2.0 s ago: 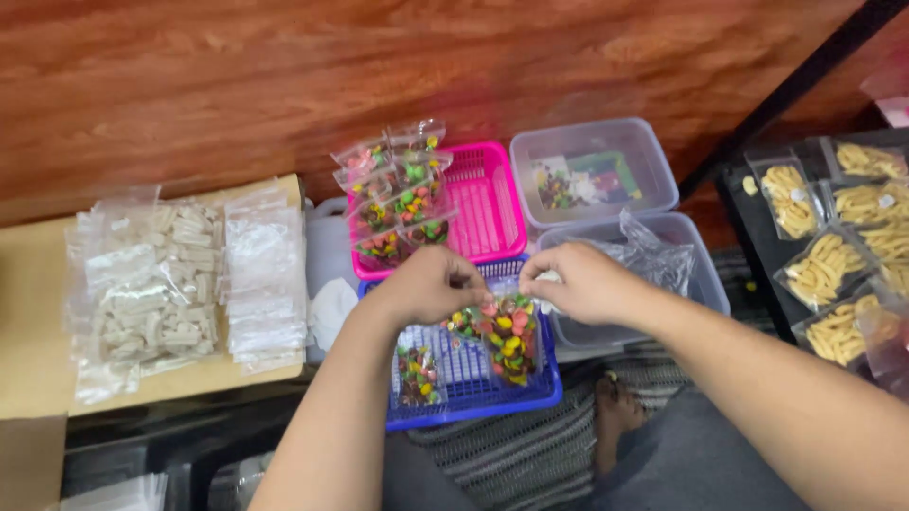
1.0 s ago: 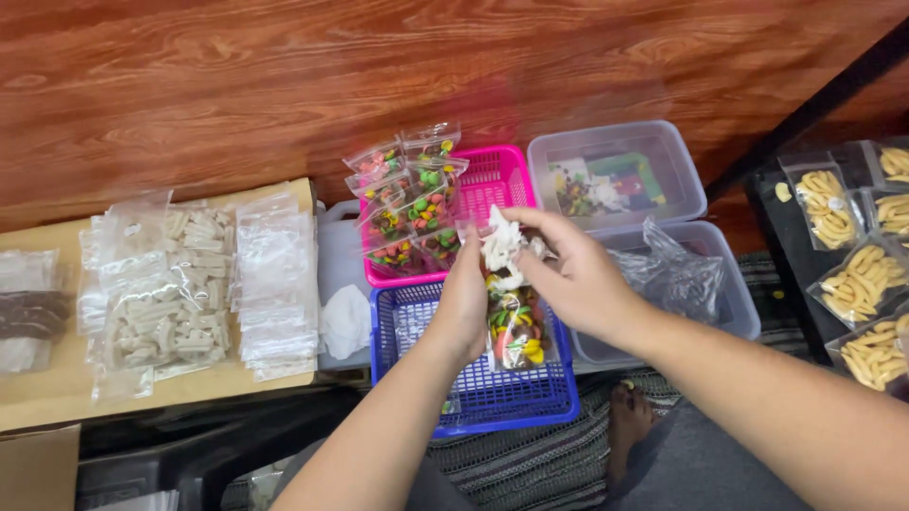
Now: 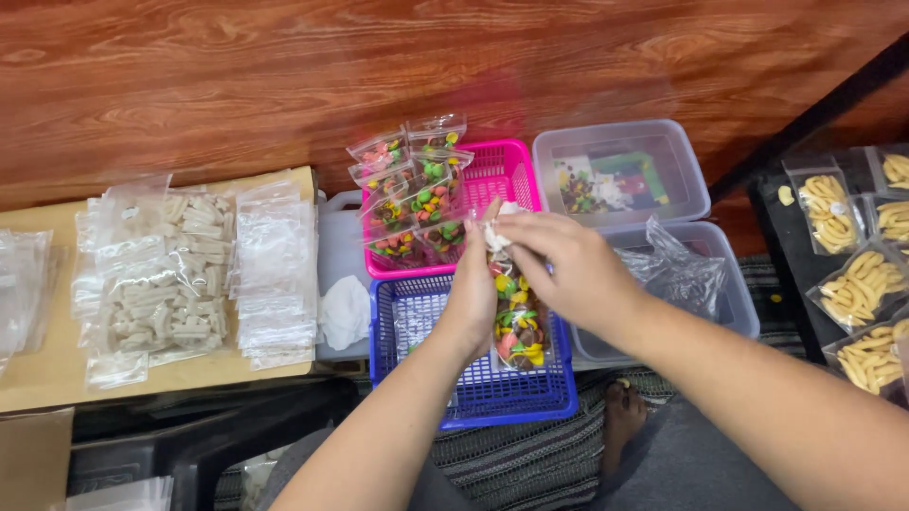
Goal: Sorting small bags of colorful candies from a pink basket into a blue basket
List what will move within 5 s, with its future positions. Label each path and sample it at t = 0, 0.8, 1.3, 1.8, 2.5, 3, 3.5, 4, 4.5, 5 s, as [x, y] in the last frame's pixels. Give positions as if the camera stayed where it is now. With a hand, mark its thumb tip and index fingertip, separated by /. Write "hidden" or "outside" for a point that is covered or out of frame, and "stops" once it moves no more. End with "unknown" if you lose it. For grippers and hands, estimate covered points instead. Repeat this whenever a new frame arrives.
clear bag of colorful candies: [517, 308] [517, 313] [502, 297] [477, 288] [480, 280] [496, 284] [489, 250] [471, 235] [435, 232] [460, 244]
crumpled white tissue: [498, 231] [499, 229] [481, 262] [467, 263] [470, 241] [514, 202] [529, 211] [523, 225] [451, 267] [446, 272]
left hand: [474, 207]/[510, 201] [482, 207]/[539, 215] [455, 194]/[517, 206] [431, 198]/[485, 215] [429, 185]/[458, 209] [491, 214]/[505, 246] [532, 257]/[460, 169] [487, 256]/[432, 171] [396, 168]/[421, 154] [422, 180]/[474, 174]
right hand: [510, 245]/[492, 234] [512, 231]/[494, 215] [500, 261]/[475, 250] [482, 264]/[461, 250] [485, 254]/[475, 241] [521, 192]/[514, 197] [494, 220]/[502, 204] [508, 230]/[506, 215] [481, 289]/[448, 260] [474, 291]/[441, 269]

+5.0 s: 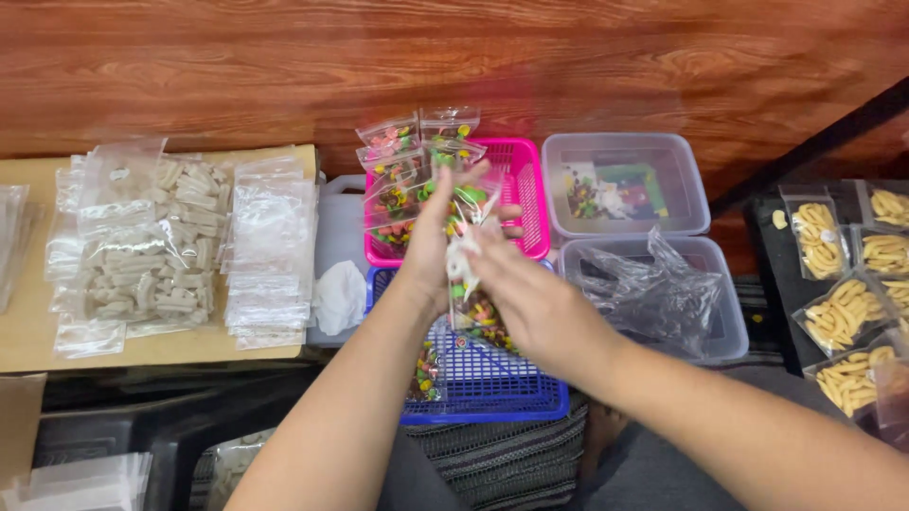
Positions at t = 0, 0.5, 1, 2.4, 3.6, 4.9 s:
clear bag of colorful candies: [470, 234] [503, 287] [470, 251] [514, 137] [493, 143] [493, 143]
clear bag of colorful candies: [487, 326] [487, 326] [487, 326] [487, 326] [487, 326] [492, 307]
crumpled white tissue: [460, 260] [497, 213] [490, 282] [542, 142] [527, 162] [517, 308]
left hand: [440, 164]/[490, 165] [485, 197]/[528, 217] [432, 173]/[521, 193] [450, 206]/[434, 179] [441, 213]/[423, 186] [466, 292]/[433, 295]
right hand: [487, 281]/[454, 255] [515, 228]/[496, 208] [525, 273]/[481, 265] [502, 147]/[528, 131] [518, 153]/[531, 151] [479, 349]/[516, 325]

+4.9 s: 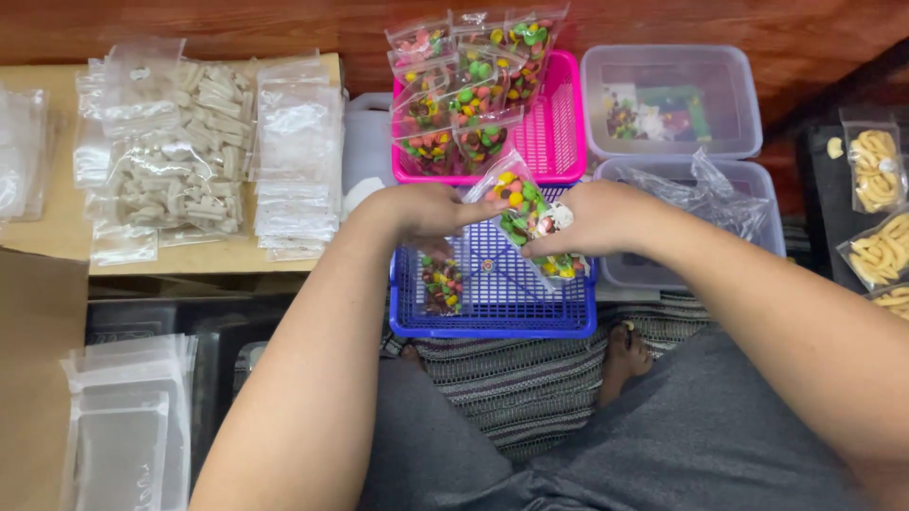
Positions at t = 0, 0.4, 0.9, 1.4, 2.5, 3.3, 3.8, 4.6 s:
clear bag of colorful candies: [528, 217] [525, 201] [530, 224] [534, 225] [523, 172] [519, 168] [523, 149] [502, 153]
crumpled white tissue: [555, 219] [569, 205] [559, 145] [569, 147] [548, 143] [562, 170] [529, 196] [548, 153]
left hand: [505, 195]/[465, 209] [553, 131]/[552, 116] [573, 190]/[571, 154] [592, 190]/[594, 163] [502, 51]/[543, 100] [486, 66]/[530, 114] [485, 69]/[542, 116] [441, 63]/[497, 97]
right hand: [516, 257]/[551, 239] [533, 219]/[548, 214] [569, 158]/[550, 136] [583, 154]/[572, 141] [557, 167]/[539, 141] [541, 172]/[539, 162] [542, 191]/[514, 175] [554, 165]/[533, 149]

